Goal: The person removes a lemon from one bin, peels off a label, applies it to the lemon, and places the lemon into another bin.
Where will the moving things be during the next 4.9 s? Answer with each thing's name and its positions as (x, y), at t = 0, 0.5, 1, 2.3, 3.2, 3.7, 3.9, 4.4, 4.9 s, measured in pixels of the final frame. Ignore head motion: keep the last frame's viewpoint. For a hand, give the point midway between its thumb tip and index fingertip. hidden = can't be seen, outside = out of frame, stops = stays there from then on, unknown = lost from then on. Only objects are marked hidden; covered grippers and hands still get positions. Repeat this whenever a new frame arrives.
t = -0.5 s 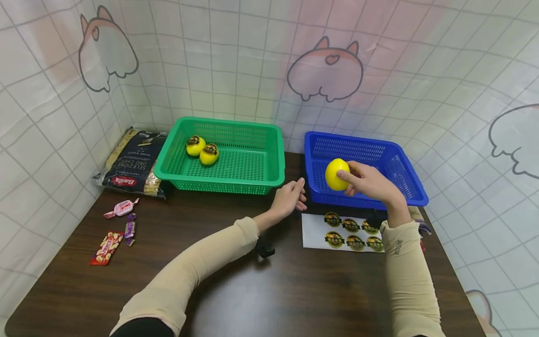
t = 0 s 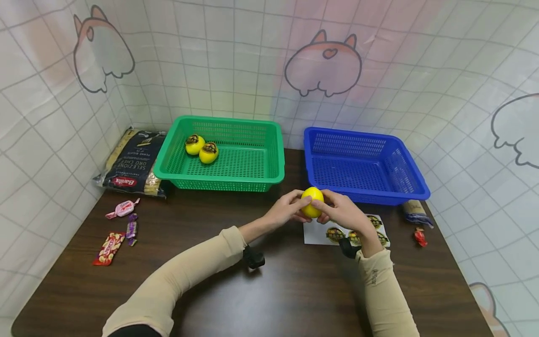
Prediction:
yellow lemon: (312, 202) (303, 214) (301, 217) (301, 214) (299, 217) (303, 216) (304, 215) (301, 214) (283, 209)
round black and gold sticker: (333, 215) (333, 215) (332, 215) (304, 212) (301, 217) (304, 215) (305, 215) (302, 214) (286, 209)
left hand: (309, 196) (301, 209) (299, 211) (298, 206) (300, 213) (303, 211) (303, 210) (299, 208) (282, 202)
right hand: (309, 200) (328, 206) (331, 213) (307, 210) (303, 211) (303, 208) (305, 207) (303, 204) (298, 197)

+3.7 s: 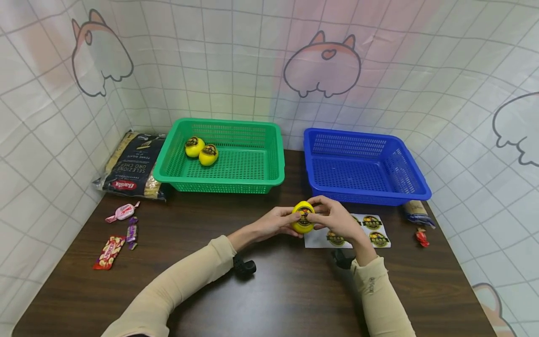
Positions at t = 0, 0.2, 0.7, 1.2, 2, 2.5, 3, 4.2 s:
yellow lemon: (303, 217) (304, 216) (302, 215) (283, 210) (258, 155) (241, 125) (240, 143) (237, 160)
round black and gold sticker: (304, 217) (305, 216) (303, 216) (286, 210) (263, 156) (246, 125) (247, 143) (241, 160)
left hand: (303, 213) (303, 212) (299, 210) (282, 204) (258, 152) (242, 124) (242, 140) (238, 154)
right hand: (304, 209) (305, 208) (304, 206) (299, 199) (281, 173) stops

